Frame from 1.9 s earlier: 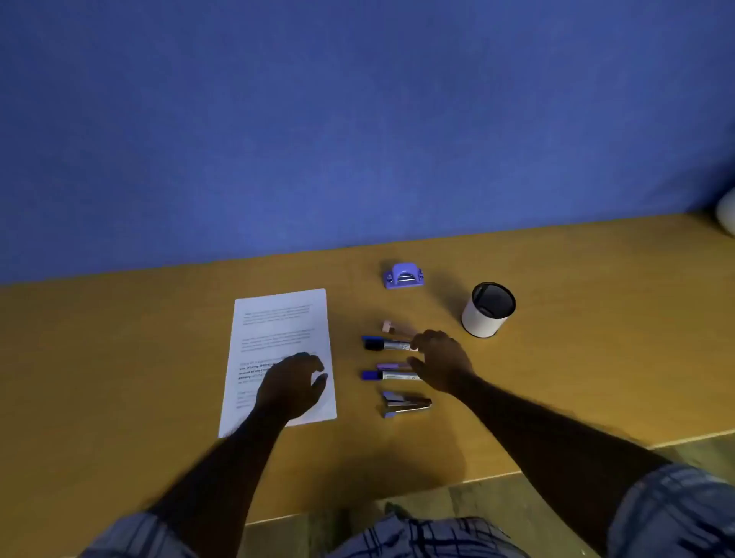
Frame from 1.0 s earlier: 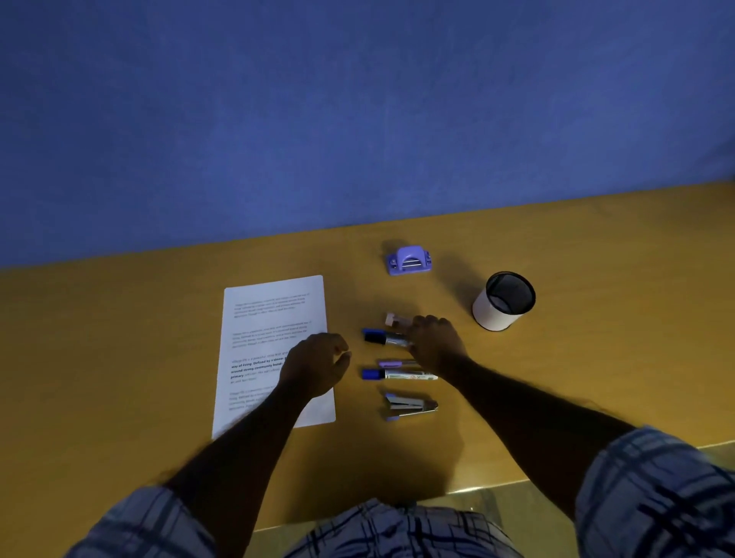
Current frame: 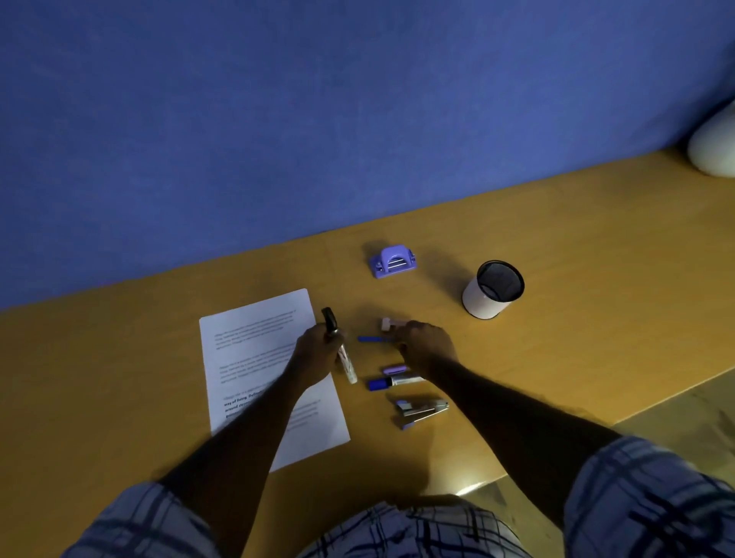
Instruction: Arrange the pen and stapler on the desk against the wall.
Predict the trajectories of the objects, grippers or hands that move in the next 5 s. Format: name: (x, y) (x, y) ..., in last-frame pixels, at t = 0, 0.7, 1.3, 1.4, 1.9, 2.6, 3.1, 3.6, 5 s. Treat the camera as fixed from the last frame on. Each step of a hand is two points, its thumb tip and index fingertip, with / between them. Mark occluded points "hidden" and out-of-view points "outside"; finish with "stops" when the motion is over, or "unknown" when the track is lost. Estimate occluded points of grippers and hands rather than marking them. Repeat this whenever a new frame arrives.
black-capped white marker: (340, 346) (376, 314) (417, 263) (424, 251) (450, 223) stops
blue-capped pen: (387, 339) (382, 300) (420, 258) (426, 246) (453, 221) stops
purple-capped pen: (407, 368) (407, 368) (407, 368) (407, 368) (407, 368) (407, 368) (407, 368) (410, 366) (364, 303)
blue-capped white marker: (401, 381) (401, 381) (401, 381) (401, 381) (401, 381) (401, 381) (401, 381) (401, 381) (405, 353)
left hand: (344, 332)/(341, 341) (377, 301)/(373, 308) (415, 251)/(415, 254) (424, 239)/(421, 247) (417, 260)/(415, 259) (404, 258)/(401, 256) (377, 281)/(373, 277) (370, 320)/(369, 318) (354, 280)/(355, 275)
right hand: (400, 340)/(397, 330) (388, 308)/(386, 307) (418, 267)/(421, 260) (426, 254)/(429, 248) (451, 223)/(453, 223) (448, 226)/(456, 227) (435, 221)/(438, 217) (422, 359)/(415, 352) (417, 358)/(414, 350)

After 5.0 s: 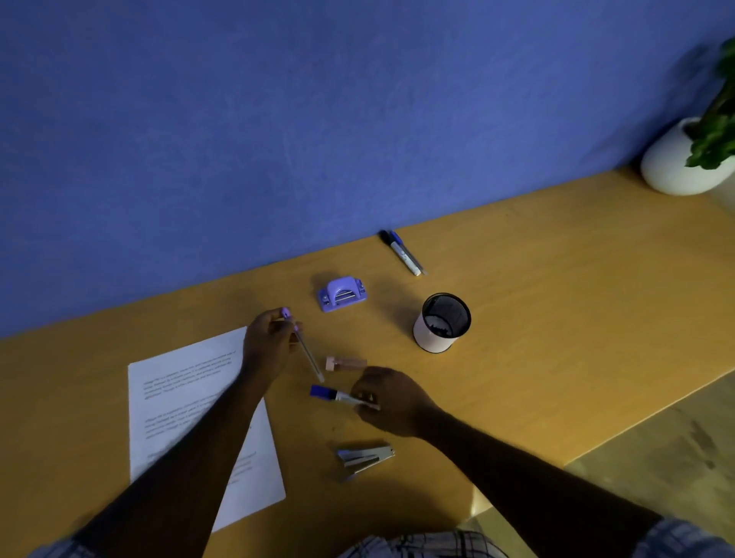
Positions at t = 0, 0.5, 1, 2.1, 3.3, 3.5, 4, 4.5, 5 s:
purple-capped pen: (303, 344) (350, 303) (368, 291) (395, 264) (419, 249) stops
blue-capped white marker: (345, 398) (401, 250) (421, 242) stops
left hand: (291, 320)/(293, 314) (340, 280)/(339, 278) (358, 272)/(361, 272) (382, 242)/(384, 242) (320, 281)/(321, 276) (314, 305)/(312, 300) (307, 358)/(306, 349) (347, 365)/(347, 366) (335, 347)/(332, 347)
right hand: (357, 404)/(354, 395) (401, 263)/(407, 263) (425, 243)/(428, 244) (398, 256)/(400, 251) (374, 268)/(369, 264) (346, 329)/(342, 322) (350, 383)/(348, 367) (347, 384)/(351, 374) (361, 476)/(353, 434)

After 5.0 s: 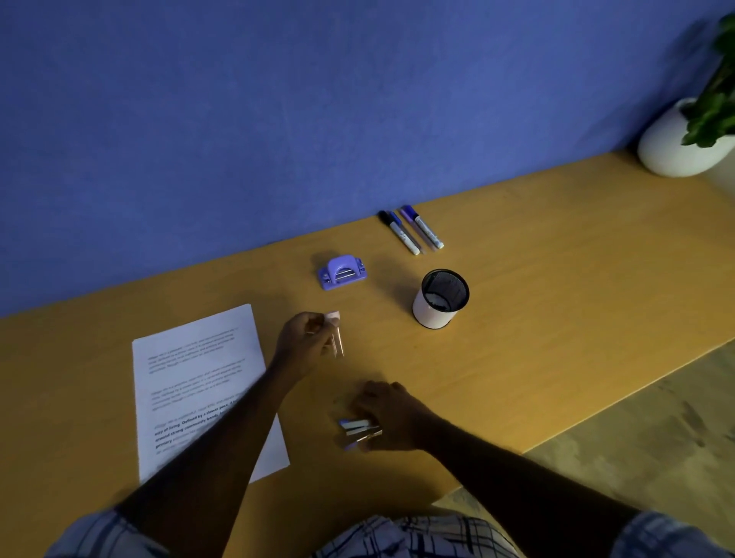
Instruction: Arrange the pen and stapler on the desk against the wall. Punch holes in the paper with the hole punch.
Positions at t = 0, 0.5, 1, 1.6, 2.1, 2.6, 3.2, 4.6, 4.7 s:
small clear tube with pink cap: (336, 334) (345, 294) (384, 238) (400, 226) (415, 227) (451, 242) stops
small metal stapler: (363, 430) (388, 297) (441, 214) (427, 207) (430, 213) stops
left hand: (336, 320)/(333, 322) (349, 280)/(345, 291) (387, 221)/(384, 242) (404, 212)/(399, 230) (413, 220)/(409, 225) (402, 222)/(394, 221) (384, 232)/(375, 226) (183, 411)/(147, 399) (176, 419)/(138, 409)
right hand: (363, 445)/(354, 406) (388, 309)/(397, 304) (436, 219)/(449, 222) (425, 206)/(435, 205) (415, 228)/(419, 222) (447, 238)/(454, 241) (449, 235)/(455, 224) (280, 391)/(296, 365) (272, 397)/(291, 371)

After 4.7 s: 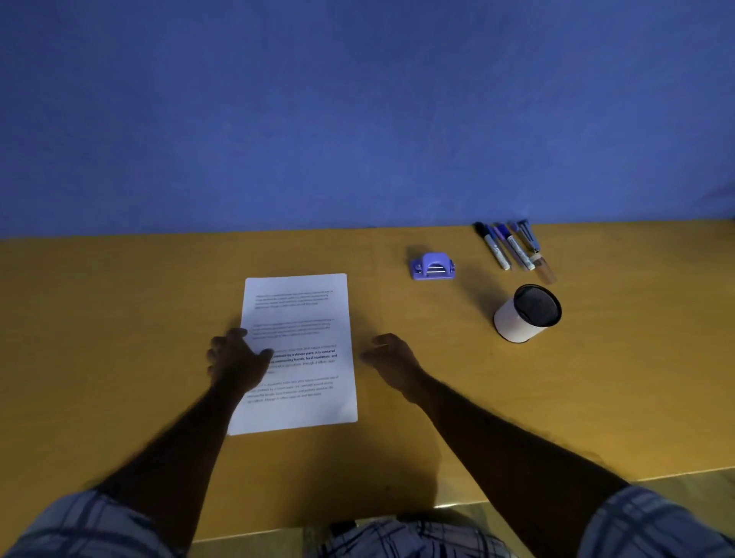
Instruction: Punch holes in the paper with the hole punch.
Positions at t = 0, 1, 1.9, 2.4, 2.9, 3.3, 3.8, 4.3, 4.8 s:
printed white paper sheets: (295, 351) (302, 351) (344, 319) (363, 329) (391, 339) (397, 346) (396, 348) (385, 348) (387, 351)
left hand: (271, 352)/(242, 334) (278, 362)/(243, 338) (296, 339)/(298, 331) (317, 331)/(323, 320) (350, 315)/(358, 309) (365, 319)/(366, 311) (363, 319)/(364, 309) (353, 317)/(356, 309) (354, 319)/(356, 309)
right hand: (357, 357)/(373, 341) (330, 354)/(330, 349) (363, 339)/(364, 327) (441, 313)/(437, 313) (470, 318)/(467, 319) (477, 323)/(473, 322) (474, 324)/(473, 326) (455, 319)/(480, 302) (459, 310)/(478, 300)

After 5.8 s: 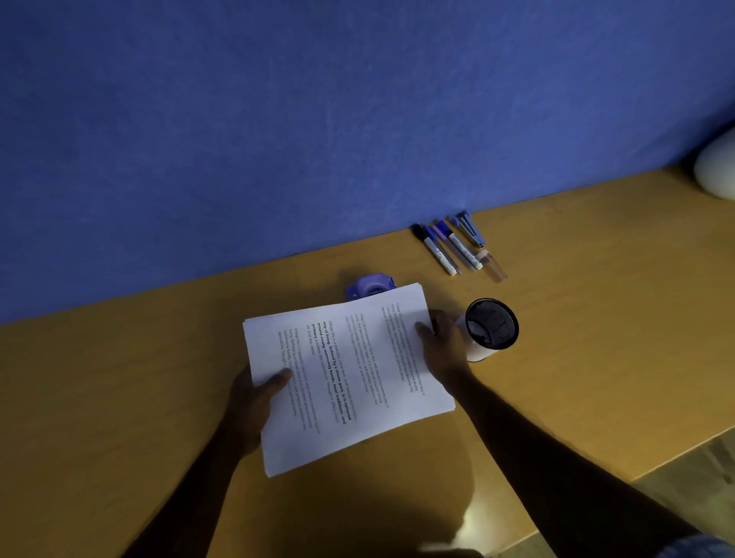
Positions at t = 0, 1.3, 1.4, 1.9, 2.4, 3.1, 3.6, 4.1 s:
printed white paper sheets: (347, 375) (341, 403) (339, 402) (337, 395) (330, 390) (329, 380) (326, 369) (326, 368)
purple hole punch: (371, 289) (328, 299) (317, 301) (310, 305) stops
left hand: (287, 375)/(289, 360) (279, 401)/(283, 391) (278, 401)/(281, 389) (276, 394)/(280, 385) (271, 389)/(274, 381) (254, 369)/(256, 368) (251, 362)/(252, 364) (251, 362)/(253, 366)
right hand: (419, 322)/(420, 315) (328, 292)/(318, 281) (317, 295)/(308, 284) (308, 282)/(302, 266) (354, 314)/(357, 315) (351, 304)/(350, 302) (346, 293)/(348, 292) (321, 285)/(319, 279)

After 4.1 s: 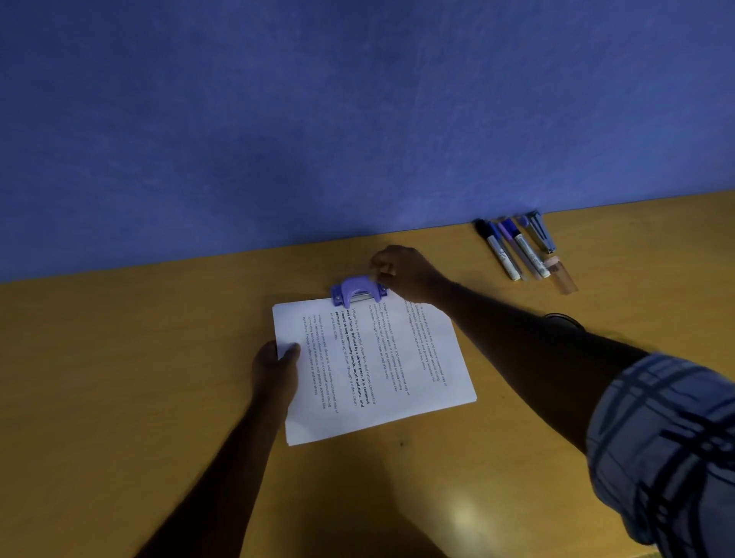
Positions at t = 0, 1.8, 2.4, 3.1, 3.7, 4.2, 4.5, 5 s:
printed white paper sheets: (370, 361) (371, 361) (375, 373) (376, 380) (380, 370) (377, 368) (373, 369) (374, 376)
left hand: (296, 344)/(297, 349) (297, 344)/(297, 349) (300, 361)/(299, 361) (298, 368)/(299, 366) (300, 363)/(297, 360) (300, 359)/(296, 356) (297, 358)/(295, 359) (299, 372)/(295, 372)
right hand: (375, 275)/(372, 268) (365, 268)/(380, 249) (419, 335)/(422, 304) (370, 324)/(369, 285) (373, 310)/(363, 286) (372, 310)/(360, 282) (368, 311)/(358, 279) (360, 310)/(365, 281)

